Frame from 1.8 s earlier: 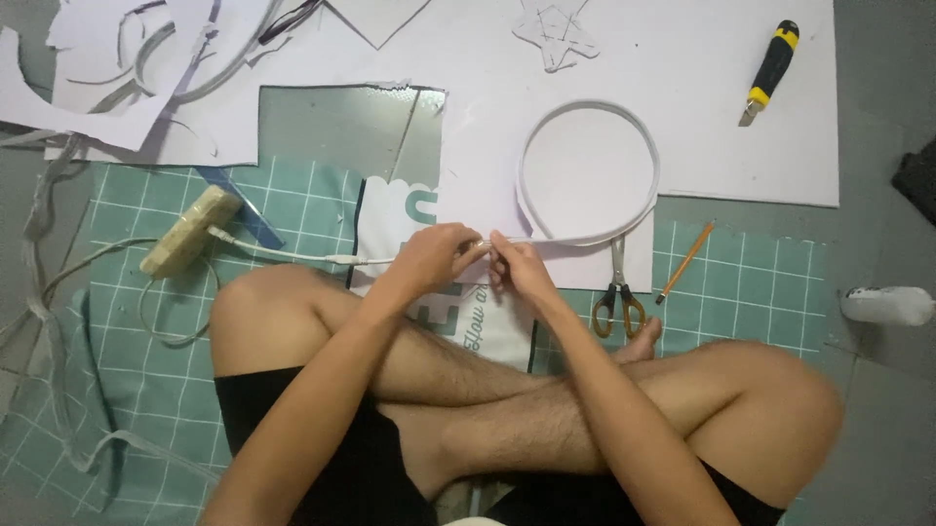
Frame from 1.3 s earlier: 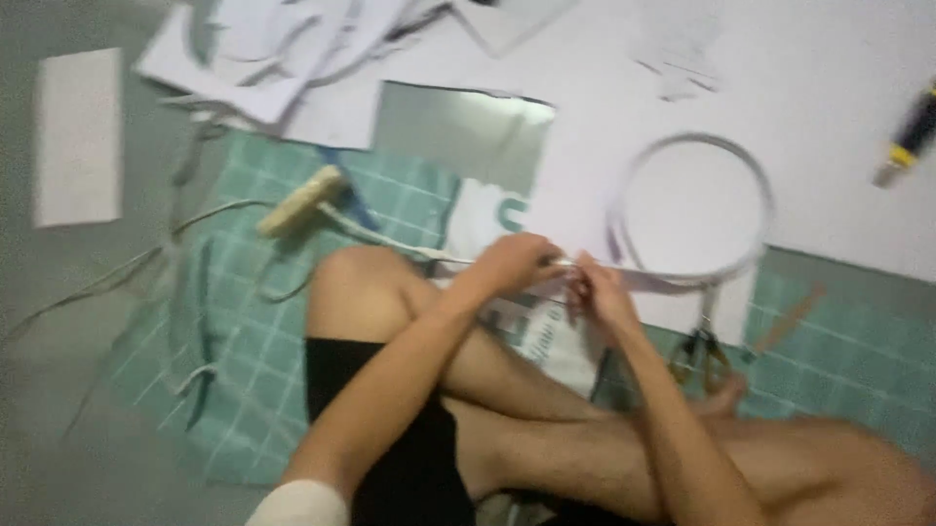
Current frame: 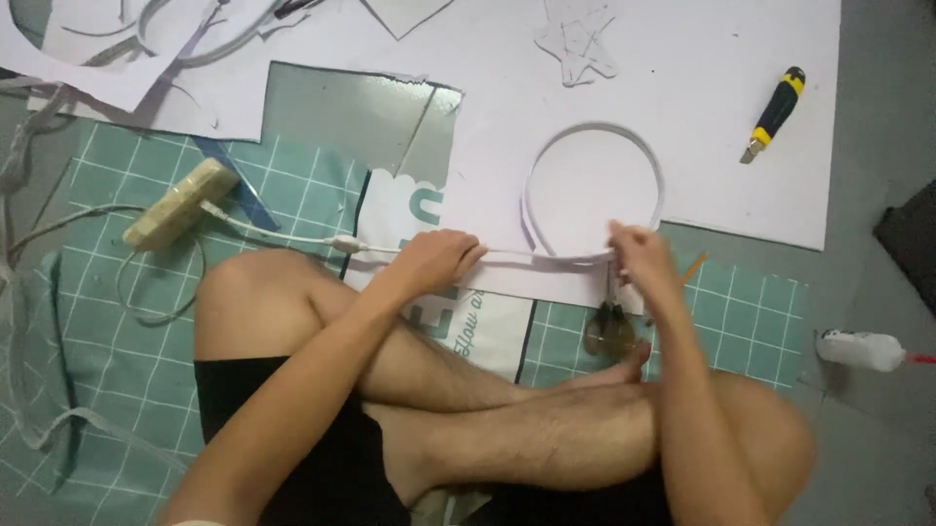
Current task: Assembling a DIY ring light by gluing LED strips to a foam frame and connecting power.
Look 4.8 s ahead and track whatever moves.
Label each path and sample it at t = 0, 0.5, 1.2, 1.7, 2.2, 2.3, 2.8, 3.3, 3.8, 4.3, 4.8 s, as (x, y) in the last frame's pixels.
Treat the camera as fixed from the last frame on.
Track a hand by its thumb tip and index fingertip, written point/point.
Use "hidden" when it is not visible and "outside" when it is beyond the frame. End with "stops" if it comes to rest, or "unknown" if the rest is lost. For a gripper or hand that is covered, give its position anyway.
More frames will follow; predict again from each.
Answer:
white power cord with connector: (345, 244) (343, 240) (345, 236) (340, 234) (335, 234) (337, 235) (338, 234) (339, 238) (337, 238) (334, 226) (334, 230)
left hand: (481, 245)/(468, 260) (465, 255)/(459, 267) (479, 243)/(473, 256) (469, 239)/(472, 253) (467, 228)/(464, 242) (469, 228)/(466, 245) (471, 224)/(471, 238) (464, 232)/(467, 242) (472, 233)/(466, 240) (473, 218)/(461, 234) (468, 224)/(458, 240)
right hand: (610, 224)/(611, 247) (629, 226)/(649, 245) (772, 359)/(744, 361) (728, 329)/(693, 343) (726, 331)/(681, 339) (723, 330)/(680, 339) (719, 328)/(676, 335) (710, 334)/(673, 348) (697, 329)/(658, 339) (690, 321)/(655, 332) (683, 322)/(649, 332)

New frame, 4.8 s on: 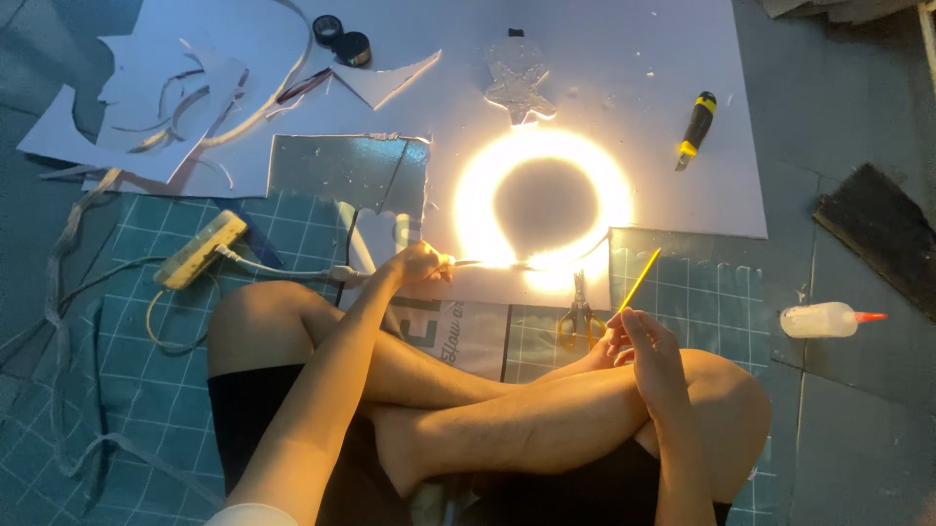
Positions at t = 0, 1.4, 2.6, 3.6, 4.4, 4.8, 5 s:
white LED strip ring: (543, 202) (543, 202) (543, 202) (574, 194) stops
left hand: (450, 262)/(445, 278) (445, 268)/(440, 282) (452, 268)/(447, 281) (428, 280)/(435, 269) (208, 268)/(187, 228) (281, 319)/(264, 287) (329, 316)/(308, 291)
right hand: (629, 310)/(608, 327) (621, 314)/(602, 330) (590, 310)/(587, 316) (550, 247)/(535, 254) (470, 267)/(469, 274) (457, 300)/(452, 292) (415, 355)/(417, 335)

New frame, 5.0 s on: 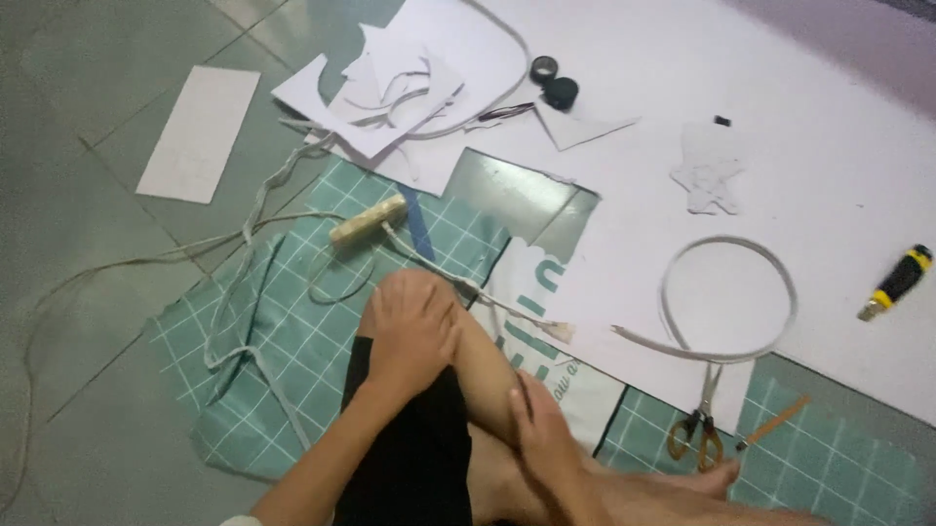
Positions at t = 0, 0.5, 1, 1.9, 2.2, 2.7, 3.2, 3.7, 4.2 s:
left hand: (457, 327)/(447, 297) (562, 415)/(571, 401) (559, 407)/(567, 396) (560, 412)/(570, 405) (561, 412)/(569, 404) (562, 415)/(570, 402) (570, 419)/(569, 406) stops
right hand: (515, 395)/(518, 375) (547, 455)/(558, 424) (539, 438)/(553, 424) (540, 444)/(554, 423) (537, 444)/(552, 424) (537, 444)/(549, 424) (537, 453)/(554, 434) (535, 447)/(553, 417) (541, 449)/(555, 423)

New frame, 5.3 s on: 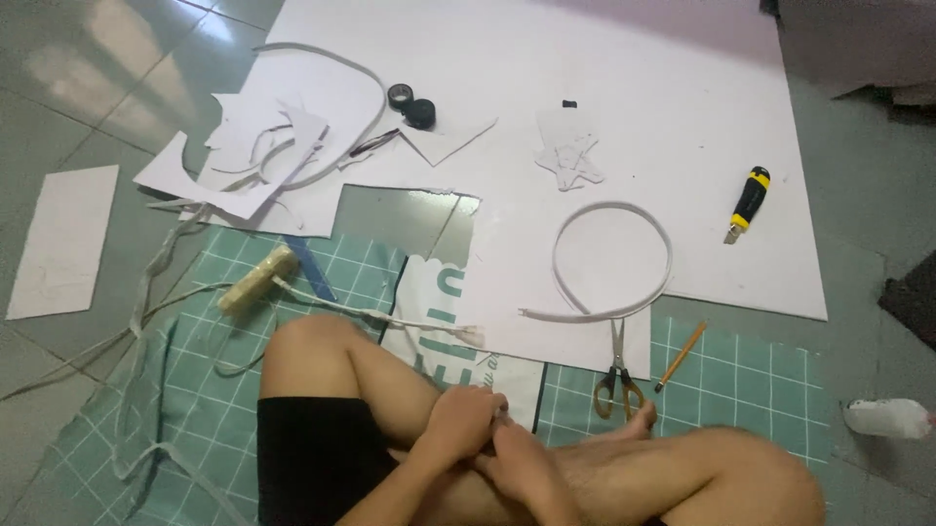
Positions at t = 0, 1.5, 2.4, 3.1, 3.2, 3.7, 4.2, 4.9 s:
left hand: (494, 416)/(495, 413) (483, 411)/(470, 406) (485, 416)/(490, 406) (484, 413)/(488, 408) (484, 412)/(489, 407) stops
right hand: (478, 460)/(487, 428) (466, 454)/(488, 434) (460, 466)/(482, 433) (455, 461)/(483, 432) (461, 461)/(484, 432) (461, 463)/(485, 433) (467, 463)/(487, 431) (470, 462)/(490, 432)

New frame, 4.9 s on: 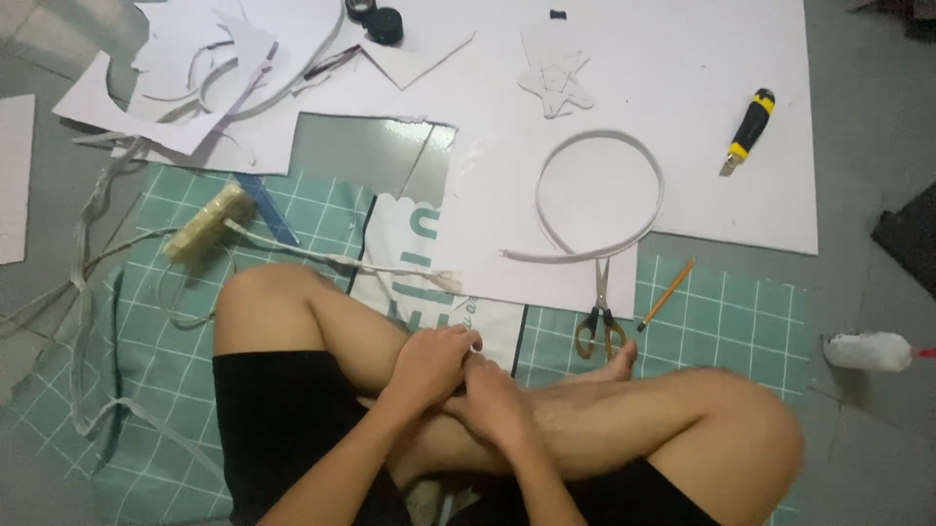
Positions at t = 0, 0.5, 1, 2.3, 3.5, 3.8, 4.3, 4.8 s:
white power cord with connector: (342, 262) (342, 262) (342, 262) (340, 270) (300, 285) (301, 287) (307, 276) (324, 284)
left hand: (465, 354)/(470, 351) (461, 360)/(476, 357) (454, 344)/(463, 339) (410, 245)/(416, 245) (433, 244)/(444, 257) (433, 250)/(443, 265) (435, 246)/(445, 257) (442, 254)/(452, 256)
right hand: (444, 404)/(464, 373) (431, 410)/(469, 386) (437, 414)/(462, 374) (424, 408)/(450, 368) (431, 409)/(461, 372) (427, 414)/(459, 377) (424, 408)/(454, 370) (434, 412)/(457, 373)

